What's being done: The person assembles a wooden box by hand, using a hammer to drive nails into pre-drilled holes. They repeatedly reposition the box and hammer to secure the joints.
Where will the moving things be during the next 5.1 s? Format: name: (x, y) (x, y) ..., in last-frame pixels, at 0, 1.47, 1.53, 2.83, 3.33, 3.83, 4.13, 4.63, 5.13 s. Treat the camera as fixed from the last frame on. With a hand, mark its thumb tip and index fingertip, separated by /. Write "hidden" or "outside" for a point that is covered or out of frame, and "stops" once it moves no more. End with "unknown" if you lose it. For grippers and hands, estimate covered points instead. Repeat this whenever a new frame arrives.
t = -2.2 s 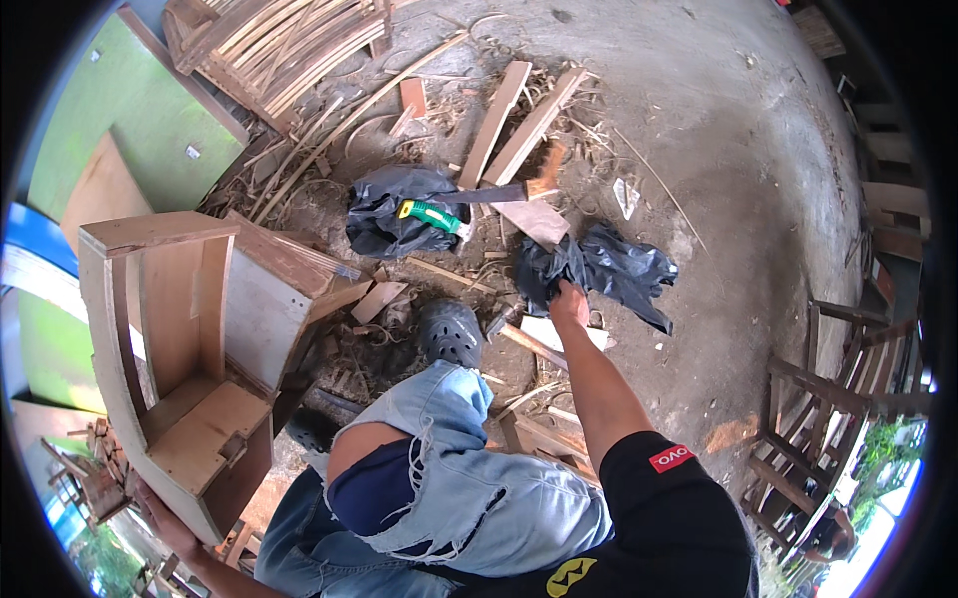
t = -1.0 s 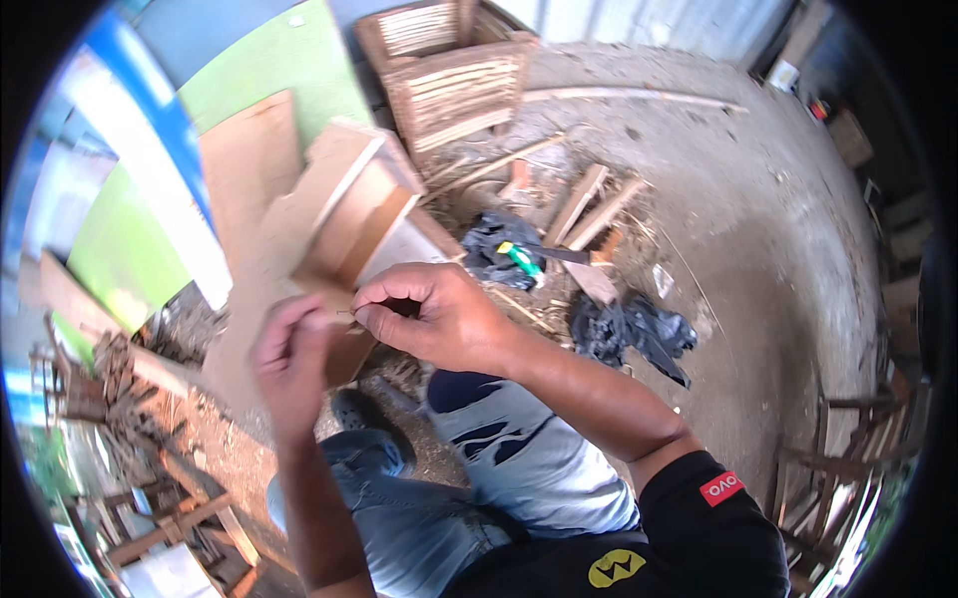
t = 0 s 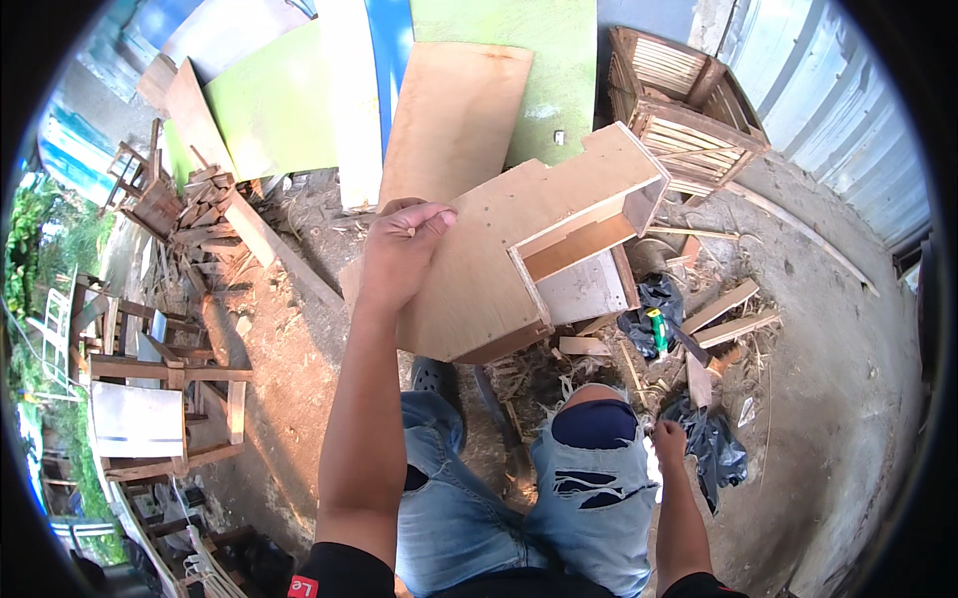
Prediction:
plywood truck-shaped box: (501, 239) (497, 250) (498, 251) (498, 264) stops
wooden-handled claw hammer: hidden hidden hidden (479, 245) (498, 221) (480, 230) (470, 226) (461, 253) (471, 243)
small metal nail: (410, 232) hidden hidden (469, 215) (480, 215) (480, 215) (480, 215) hidden hidden
left hand: (449, 218)/(448, 215) (447, 223)/(444, 216) (448, 224)/(445, 216) (465, 223)/(458, 216) (429, 211)/(426, 200) (432, 224)/(428, 245) stops
right hand: (657, 423)/(653, 427) (650, 473)/(660, 470) (652, 474)/(660, 472) (515, 264)/(480, 198) (545, 244)/(508, 172) (521, 267)/(492, 194) (523, 274)/(488, 188) (511, 270)/(466, 193) (517, 279)/(477, 204)

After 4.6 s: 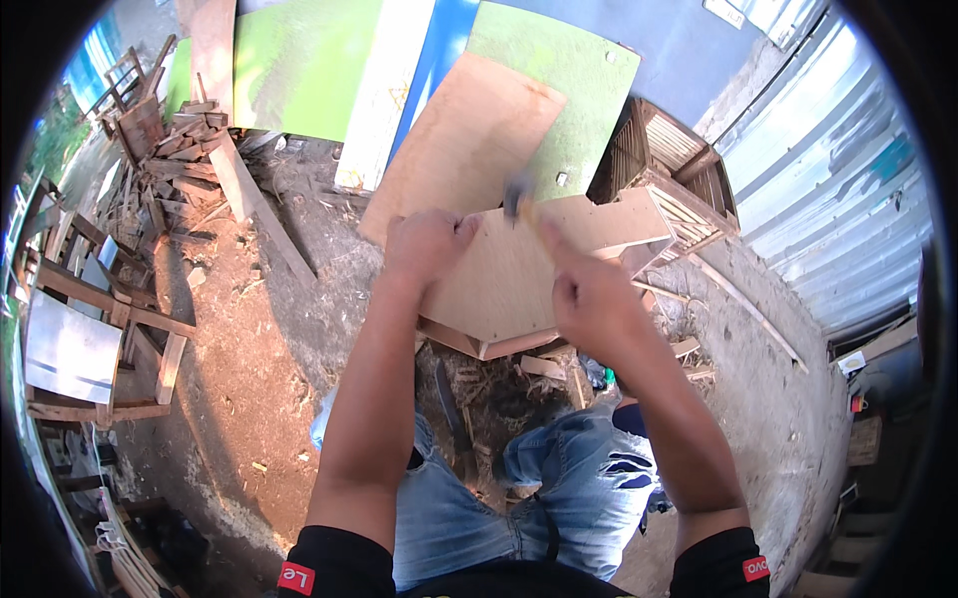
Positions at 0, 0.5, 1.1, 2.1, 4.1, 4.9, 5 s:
plywood truck-shaped box: (509, 272) (512, 272) (512, 270) (589, 245) (629, 275) (517, 256) (517, 256)
wooden-handled claw hammer: (551, 247) (557, 241) (627, 274) (633, 334) (721, 320) (470, 291) (471, 303)
left hand: (476, 220)/(455, 238) (476, 220)/(455, 238) (419, 186)/(412, 196) (443, 325)/(393, 219) (472, 300)/(461, 259) (331, 209)/(345, 207) (355, 211)/(359, 211)
right hand: (565, 273)/(552, 201) (566, 282)/(553, 213) (601, 279)/(606, 260) (628, 312)/(637, 301) (715, 290)/(717, 287) (484, 292)/(482, 290) (481, 302)/(480, 298)

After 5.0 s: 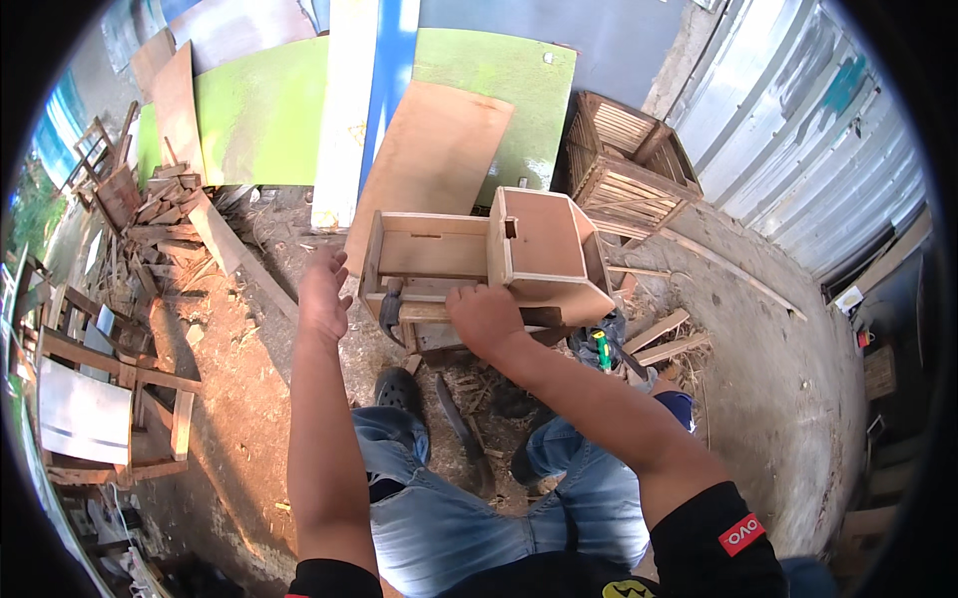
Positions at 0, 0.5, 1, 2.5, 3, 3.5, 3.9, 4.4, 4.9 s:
plywood truck-shaped box: (486, 263) (482, 265) (492, 263) (509, 260) (510, 259) (518, 252) (514, 252) (515, 261) (508, 267)
wooden-handled claw hammer: (452, 312) (555, 309) (618, 300) (650, 279) (659, 279) (582, 314) (588, 306) (654, 291) (642, 308)
left hand: (332, 245)/(337, 246) (367, 275)/(358, 269) (362, 291)/(369, 293) (399, 254)/(375, 240) (414, 247)/(381, 228) (423, 236)/(386, 227) (424, 235)/(388, 224) (418, 238)/(389, 230) (387, 238)/(408, 248)
right hand: (461, 309)/(459, 306) (562, 312)/(554, 282) (600, 286)/(596, 278) (634, 263)/(635, 246) (636, 262)/(642, 257) (563, 317)/(579, 304) (561, 312)/(578, 300) (645, 269)/(651, 271) (641, 277)/(642, 281)

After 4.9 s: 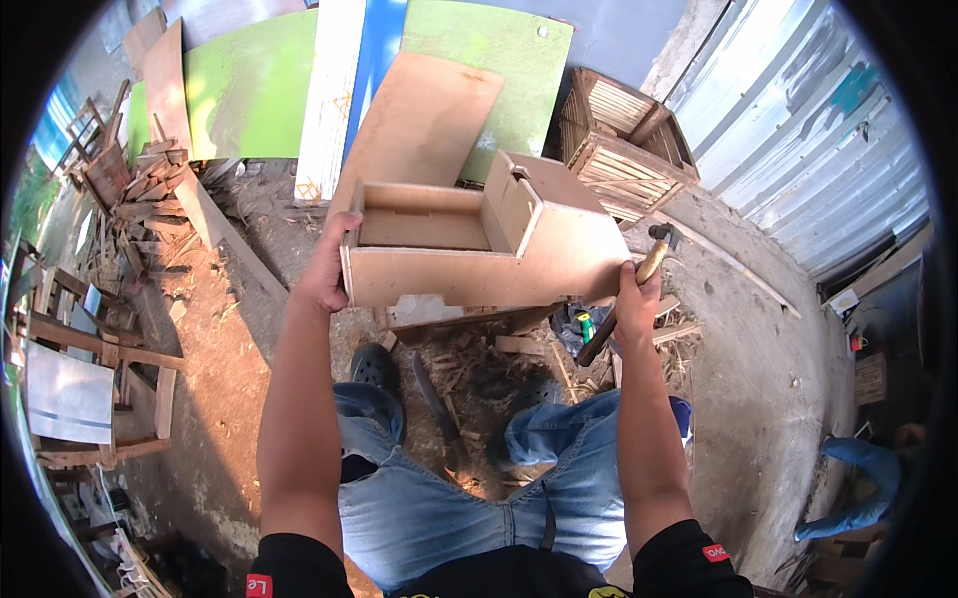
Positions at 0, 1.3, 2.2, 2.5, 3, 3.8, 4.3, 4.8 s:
plywood truck-shaped box: (486, 242) (548, 177) (524, 169) (499, 181) (452, 243) (524, 262) (508, 271) (507, 269)
wooden-handled claw hammer: (629, 292) (622, 301) (578, 287) (629, 309) (592, 296) (602, 328) (577, 334) (577, 333)
left hand: (354, 209)/(379, 220) (580, 148)/(502, 38) (560, 139)/(473, 45) (482, 213)/(406, 89) (452, 336)/(324, 184) (505, 402)/(530, 349) (487, 407)/(517, 387) (484, 408)/(516, 389)
right hand: (628, 259)/(630, 263) (611, 319)/(622, 259) (574, 302)/(579, 246) (606, 283)/(615, 279) (573, 260)/(580, 246) (593, 296)/(587, 289) (568, 303)/(571, 302) (566, 302)/(568, 304)

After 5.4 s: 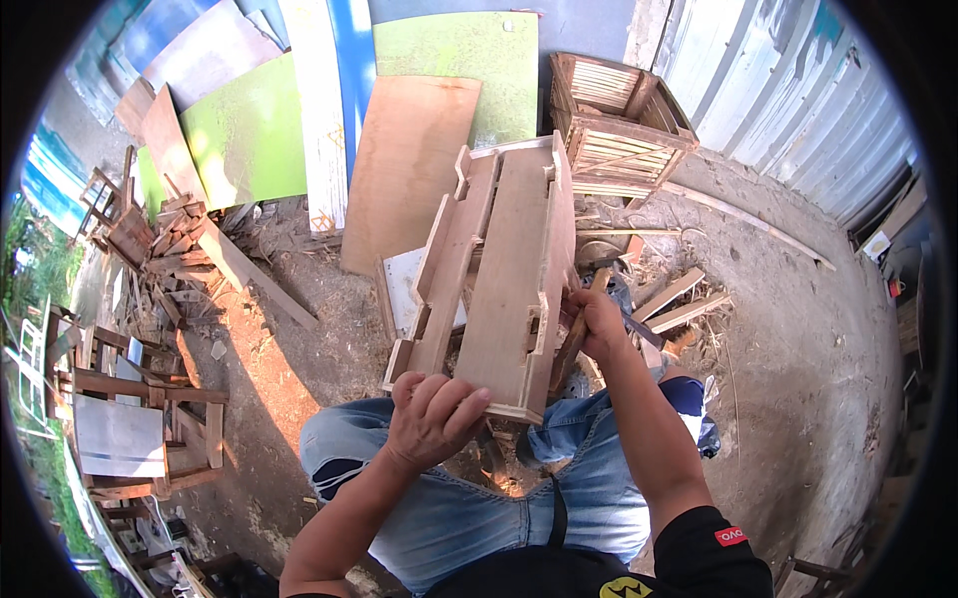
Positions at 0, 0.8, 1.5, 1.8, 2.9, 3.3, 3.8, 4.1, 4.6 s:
plywood truck-shaped box: (491, 272) (491, 274) (475, 266) (461, 252) (444, 256) (407, 255) (435, 263) (464, 250) (474, 251)
wooden-handled claw hammer: (584, 321) (582, 320) (578, 314) (575, 301) (574, 295) (597, 305) (608, 296) (622, 296) (630, 296)
left hand: (481, 410)/(490, 392) (479, 406)/(489, 394) (468, 399)/(432, 371) (437, 399)/(363, 346) (422, 383)/(335, 333) (412, 360)/(324, 321) (388, 345)/(352, 307) (380, 309)/(409, 297) (357, 282)/(391, 283)
right hand: (571, 296)/(565, 291) (570, 299)/(572, 293) (567, 287)/(568, 272) (561, 279)/(571, 261) (558, 255)/(562, 235) (582, 260)/(580, 248) (602, 247)/(594, 248) (624, 238)/(615, 250) (635, 239)/(626, 250)

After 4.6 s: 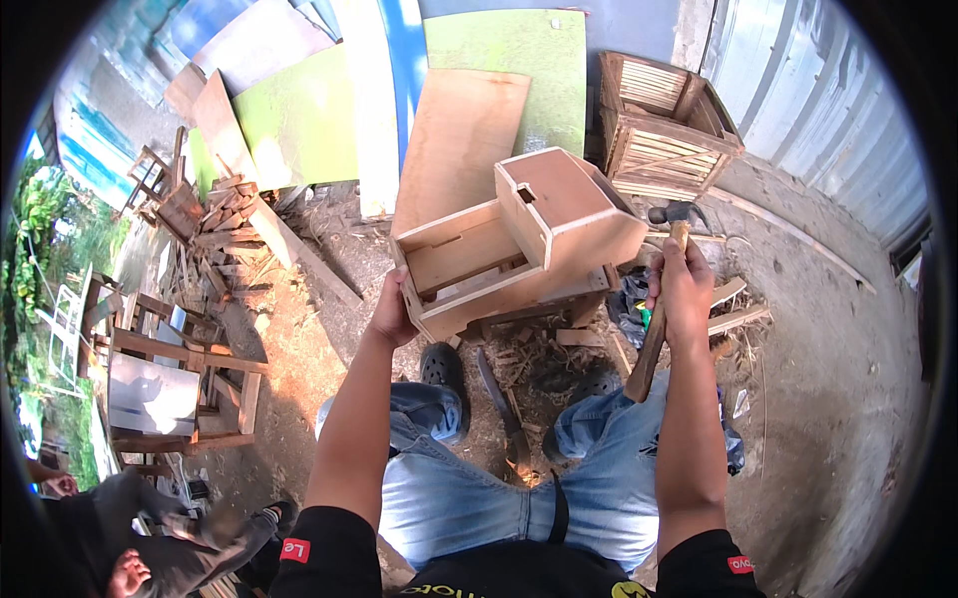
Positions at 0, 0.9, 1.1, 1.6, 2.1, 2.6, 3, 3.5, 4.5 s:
left hand: (400, 264)/(434, 268) (403, 269)/(410, 277) (401, 260)/(410, 264) (396, 251)/(387, 248) (392, 259)/(398, 264) (397, 293)/(396, 272) (393, 286)/(394, 271) (388, 293)/(389, 281) (430, 269)/(410, 224)

